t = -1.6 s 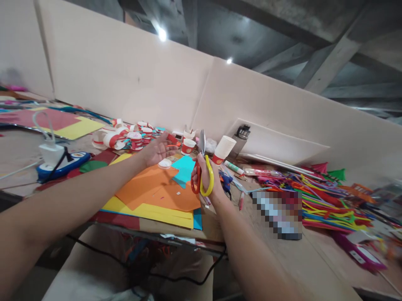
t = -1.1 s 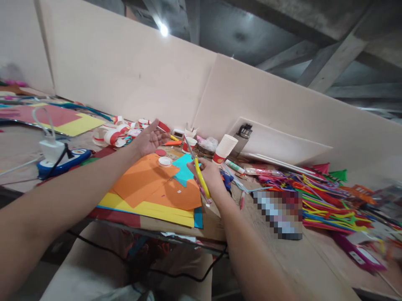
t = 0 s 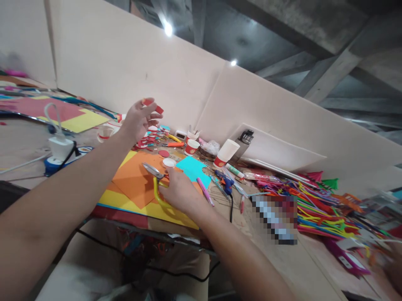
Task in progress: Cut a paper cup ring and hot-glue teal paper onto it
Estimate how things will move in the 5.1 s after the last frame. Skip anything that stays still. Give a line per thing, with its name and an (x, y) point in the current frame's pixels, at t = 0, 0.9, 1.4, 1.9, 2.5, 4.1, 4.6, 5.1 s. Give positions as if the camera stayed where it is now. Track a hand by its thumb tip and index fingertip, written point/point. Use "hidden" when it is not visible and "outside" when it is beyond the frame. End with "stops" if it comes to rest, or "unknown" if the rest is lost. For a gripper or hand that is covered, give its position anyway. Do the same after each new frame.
yellow and red handled scissors: (160, 180) (153, 181) (153, 181) (153, 181) (149, 179) (206, 151) (204, 153) (202, 154)
white paper cup base ring: (169, 163) (169, 163) (169, 163) (169, 163) (169, 163) (190, 147) (194, 154) (189, 143)
left hand: (157, 101)/(154, 101) (181, 142)/(176, 135) unknown
right hand: (163, 188)/(164, 176) (168, 172)/(171, 171) (178, 184)/(175, 187) unknown

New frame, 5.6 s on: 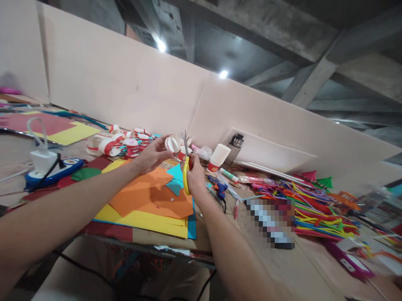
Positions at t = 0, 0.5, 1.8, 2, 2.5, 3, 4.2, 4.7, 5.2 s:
left hand: (175, 153)/(176, 138) (175, 154)/(178, 141) (171, 149)/(176, 145) (170, 148)/(176, 146) (166, 143)/(175, 144) (166, 146)/(177, 145) (162, 139)/(172, 147) (164, 144)/(171, 145) (165, 144)/(175, 146)
right hand: (182, 162)/(185, 156) (183, 166)/(184, 154) (185, 167)/(185, 154) stops

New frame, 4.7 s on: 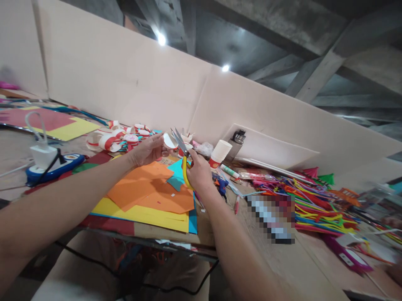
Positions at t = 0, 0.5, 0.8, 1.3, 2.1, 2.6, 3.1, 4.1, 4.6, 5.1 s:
left hand: (165, 139)/(172, 141) (165, 139)/(176, 141) (163, 133)/(173, 141) (164, 132)/(173, 142) (163, 129)/(173, 140) (165, 132)/(175, 142) (161, 128)/(171, 143) (168, 139)/(175, 141) stops

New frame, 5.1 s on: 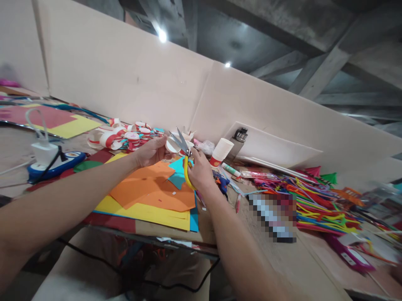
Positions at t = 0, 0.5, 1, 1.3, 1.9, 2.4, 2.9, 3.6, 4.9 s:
left hand: (169, 135)/(175, 143) (167, 131)/(175, 140) (168, 133)/(176, 143) (166, 132)/(175, 140) (169, 136)/(175, 142) (167, 130)/(176, 141) (170, 134)/(175, 143) (165, 127)/(175, 140) (169, 135)/(176, 143)

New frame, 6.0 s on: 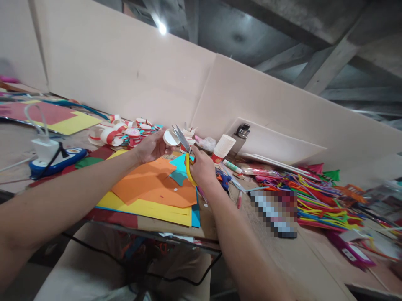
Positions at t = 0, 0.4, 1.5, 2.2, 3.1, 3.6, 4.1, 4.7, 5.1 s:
yellow and red handled scissors: (188, 154) (188, 154) (188, 154) (189, 154) (188, 154) (188, 154) (188, 154) (196, 150) (195, 151)
left hand: (169, 127)/(176, 137) (170, 130)/(177, 138) (169, 128)/(177, 138) (168, 127)/(176, 136) (168, 126)/(180, 138) (168, 127)/(179, 136) (165, 122)/(176, 136) (177, 147)/(181, 133) (174, 138)/(180, 130)

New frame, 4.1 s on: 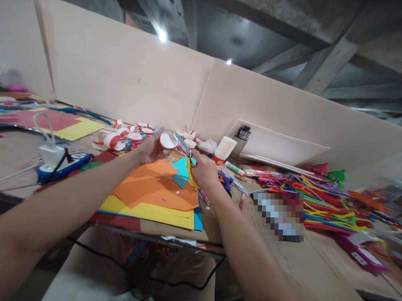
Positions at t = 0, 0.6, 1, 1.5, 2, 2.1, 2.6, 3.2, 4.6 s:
yellow and red handled scissors: (189, 157) (197, 153) (196, 154) (193, 156) stops
white paper cup base ring: (168, 140) (177, 143) (178, 142) (179, 145) (177, 146) (176, 146) (175, 145) (172, 144) (171, 143)
left hand: (166, 125)/(177, 139) (178, 150)/(182, 136) (175, 141)/(180, 133) (175, 137)/(182, 143) (173, 136)/(178, 146) (173, 135)/(178, 146) (172, 134)/(179, 144) (171, 130)/(179, 143) (167, 128)/(177, 141)

